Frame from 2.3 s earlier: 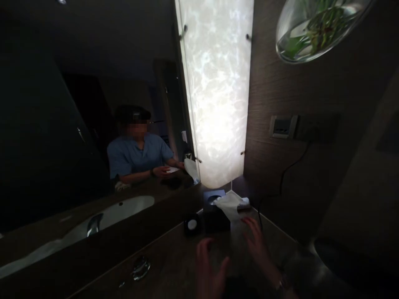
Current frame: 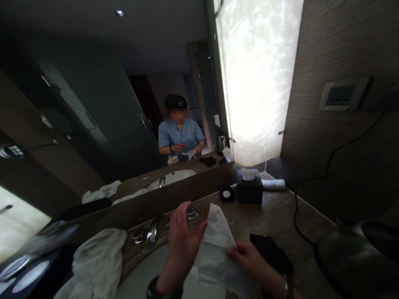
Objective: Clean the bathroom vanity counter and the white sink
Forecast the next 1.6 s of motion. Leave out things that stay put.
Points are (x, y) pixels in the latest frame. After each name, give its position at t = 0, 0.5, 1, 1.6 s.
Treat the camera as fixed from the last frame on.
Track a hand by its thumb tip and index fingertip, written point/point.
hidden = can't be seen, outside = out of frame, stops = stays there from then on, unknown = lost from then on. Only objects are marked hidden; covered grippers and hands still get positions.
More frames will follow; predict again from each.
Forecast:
white paper tissue: (218, 249) (243, 226) (250, 176) (249, 172)
left hand: (207, 223)/(194, 205) (237, 232)/(240, 232) (231, 187)/(232, 183) (241, 174)/(243, 172)
right hand: (221, 249)/(223, 261) (241, 215)/(241, 212) (244, 181)/(239, 181) (251, 172)/(251, 165)

